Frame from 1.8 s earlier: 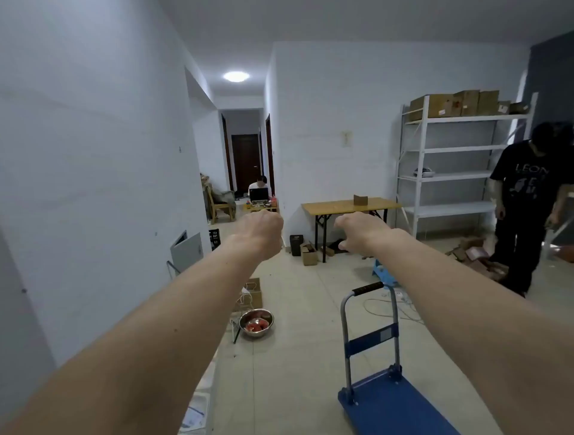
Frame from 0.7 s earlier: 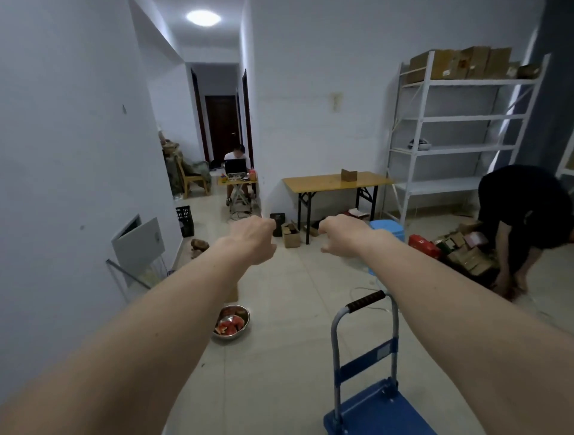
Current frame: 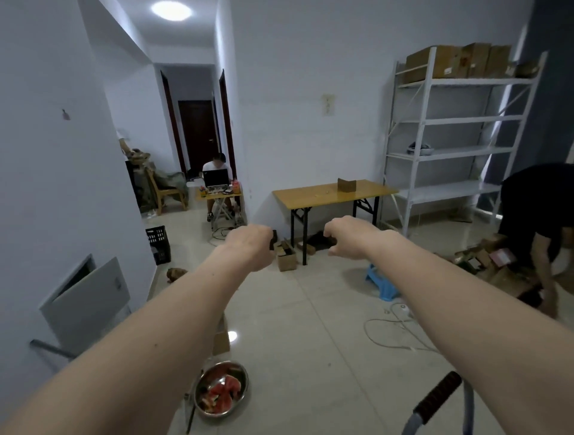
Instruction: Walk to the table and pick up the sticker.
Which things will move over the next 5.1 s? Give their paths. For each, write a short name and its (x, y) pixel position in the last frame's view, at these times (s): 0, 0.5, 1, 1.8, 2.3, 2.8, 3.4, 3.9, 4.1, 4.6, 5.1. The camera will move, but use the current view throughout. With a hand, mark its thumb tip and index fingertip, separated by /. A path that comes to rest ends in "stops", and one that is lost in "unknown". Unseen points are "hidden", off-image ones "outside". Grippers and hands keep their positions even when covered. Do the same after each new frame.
left hand: (270, 249)/(268, 240) (290, 209)/(285, 210) (298, 189)/(295, 191) (306, 176)/(303, 177) (324, 168)/(321, 169) (331, 168)/(329, 169) (345, 172)/(344, 173) (344, 172)/(343, 173) (343, 173)/(342, 174) (338, 182)/(336, 183) (338, 193)/(335, 193)
right hand: (331, 248)/(329, 238) (326, 215)/(327, 205) (324, 192)/(324, 188) (319, 177)/(320, 175) (334, 168)/(334, 166) (338, 167)/(338, 165) (348, 170)/(348, 170) (347, 171)/(347, 171) (346, 172)/(345, 172) (340, 182)/(337, 182) (340, 190)/(337, 190)

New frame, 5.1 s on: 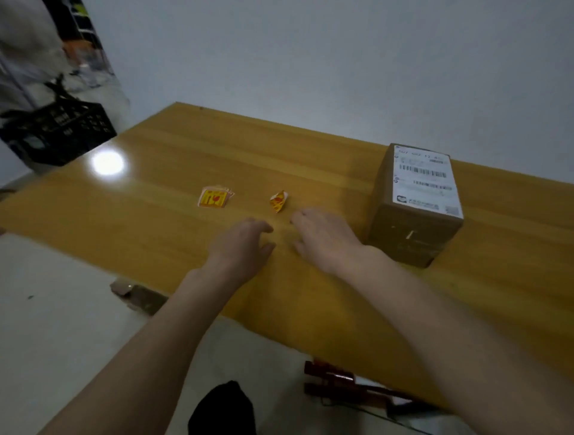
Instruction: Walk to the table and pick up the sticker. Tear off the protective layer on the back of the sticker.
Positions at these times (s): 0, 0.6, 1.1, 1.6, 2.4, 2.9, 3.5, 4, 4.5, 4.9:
yellow and red fragile sticker: (213, 198) (213, 198) (213, 202) (237, 286) (305, 331) (367, 358) (370, 392) (375, 381) (377, 372) (376, 375)
white sticker backing paper: hidden hidden hidden hidden (302, 347) (375, 387) hidden hidden hidden hidden
left hand: (275, 245)/(273, 230) (179, 269)/(176, 233) (171, 271)/(165, 235) (201, 308)/(184, 253) (306, 356)/(304, 324) (364, 368)/(381, 390) (393, 420)/(409, 418) (379, 414)/(399, 409) (385, 414)/(407, 412) (379, 413)/(395, 405)
right hand: (291, 236)/(292, 221) (187, 235)/(202, 208) (186, 236)/(212, 204) (209, 338)/(232, 282) (300, 340)/(321, 368) (395, 372)/(412, 399) (397, 406)/(388, 428) (405, 399)/(386, 418) (395, 401)/(378, 414) (395, 407)/(369, 427)

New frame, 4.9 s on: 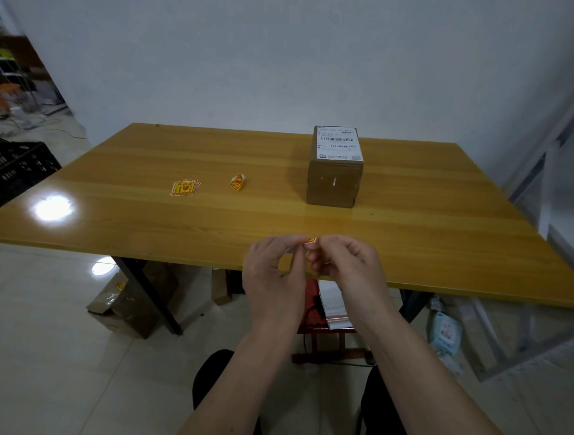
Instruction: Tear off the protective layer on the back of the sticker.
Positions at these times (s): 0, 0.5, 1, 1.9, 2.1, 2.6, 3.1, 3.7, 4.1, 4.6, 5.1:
yellow and red fragile sticker: (310, 241) (306, 240) (311, 235) (306, 233) (307, 234) (316, 229) (317, 226) (309, 231) (298, 235) (288, 235) (280, 232)
white sticker backing paper: hidden hidden hidden hidden hidden (320, 226) (320, 223) (312, 228) (303, 234) stops
left hand: (308, 244)/(314, 235) (305, 245)/(308, 237) (301, 244)/(305, 232) (295, 242)/(295, 227) (296, 244)/(297, 230) (302, 248)/(306, 240) (303, 246)/(308, 243) (288, 248)/(294, 248) (279, 246)/(285, 249) (272, 243)/(275, 245) (267, 241)/(268, 243)
right hand: (315, 238)/(302, 250) (309, 238)/(302, 246) (303, 241)/(297, 250) (294, 241)/(291, 247) (293, 241)/(292, 248) (302, 242)/(303, 248) (303, 244)/(301, 250) (299, 251)/(300, 259) (304, 250)/(303, 256) (310, 247)/(309, 254) (315, 244)/(314, 251)

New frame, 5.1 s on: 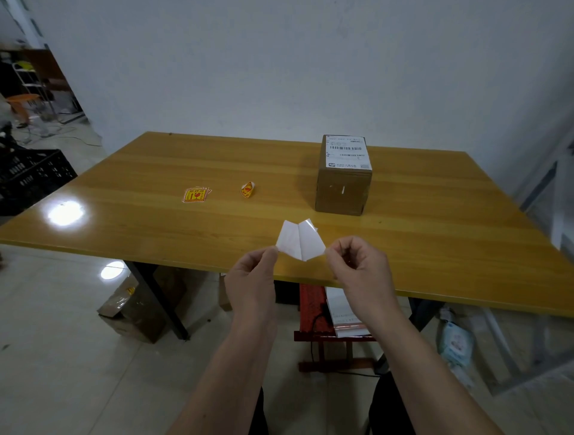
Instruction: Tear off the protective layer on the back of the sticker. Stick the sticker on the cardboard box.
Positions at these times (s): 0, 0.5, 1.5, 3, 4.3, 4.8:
yellow and red fragile sticker: (291, 239) (288, 240) (296, 237) (304, 240) (308, 214) (315, 218)
white sticker backing paper: (311, 240) (315, 238) (342, 253) hidden (344, 254) (344, 254)
left hand: (279, 248)/(280, 250) (274, 250)/(272, 252) (282, 251)/(281, 253) (300, 217)/(301, 203) (302, 233)/(302, 224) (309, 235)/(312, 223)
right hand: (325, 251)/(325, 258) (332, 249)/(331, 255) (349, 249)/(347, 240) (314, 230)/(317, 240) (352, 218)/(347, 219) (332, 223)/(332, 221)

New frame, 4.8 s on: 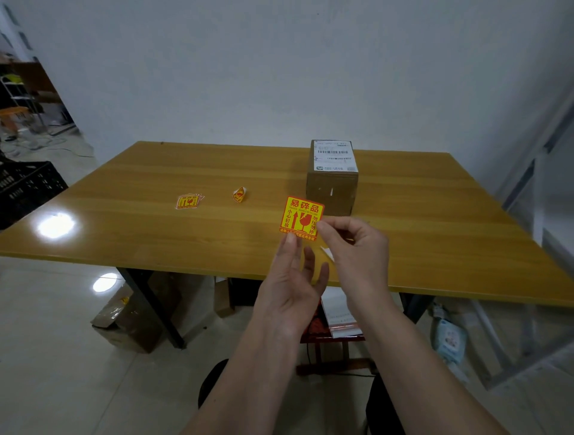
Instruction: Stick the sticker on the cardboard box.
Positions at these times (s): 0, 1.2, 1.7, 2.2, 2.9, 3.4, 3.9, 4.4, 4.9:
yellow and red fragile sticker: (302, 218) (334, 190) (328, 189) stops
left hand: (296, 233)/(300, 223) (320, 195)/(315, 164) (312, 191)/(315, 165) (319, 184)/(315, 165) (319, 181)/(316, 165) (319, 181)/(316, 166) (320, 181)/(316, 167) (322, 189)/(317, 167) (318, 198)/(318, 169)
right hand: (318, 221)/(318, 220) (343, 191)/(344, 191) (337, 191)/(338, 189) (338, 190)/(338, 189) (339, 190)/(337, 190) (341, 190)/(338, 192) (348, 186)/(359, 177) (338, 182)/(345, 165) (336, 198)/(347, 166)

